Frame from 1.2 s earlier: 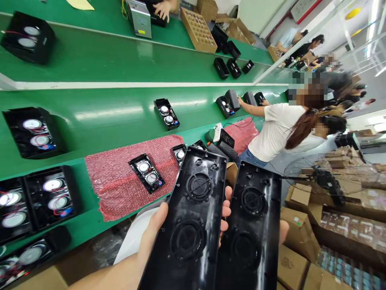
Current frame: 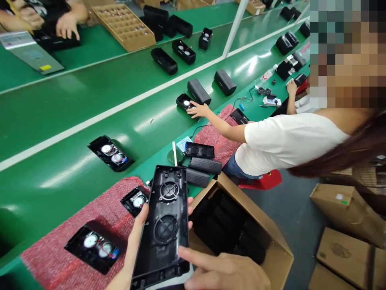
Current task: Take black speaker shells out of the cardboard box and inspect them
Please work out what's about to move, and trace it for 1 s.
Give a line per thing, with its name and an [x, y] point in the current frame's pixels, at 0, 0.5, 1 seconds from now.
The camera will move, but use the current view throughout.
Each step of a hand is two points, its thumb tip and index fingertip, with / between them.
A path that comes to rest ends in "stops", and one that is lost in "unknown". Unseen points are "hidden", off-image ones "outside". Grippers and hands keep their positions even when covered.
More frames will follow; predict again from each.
black speaker shell: [164, 223] [184, 183] [189, 176]
black speaker shell: [178, 283] [195, 207] hidden
left hand: [151, 202]/[181, 197] [173, 171]/[195, 172] [179, 165]/[199, 165]
right hand: [201, 261]/[176, 230] [218, 233]/[195, 198] unknown

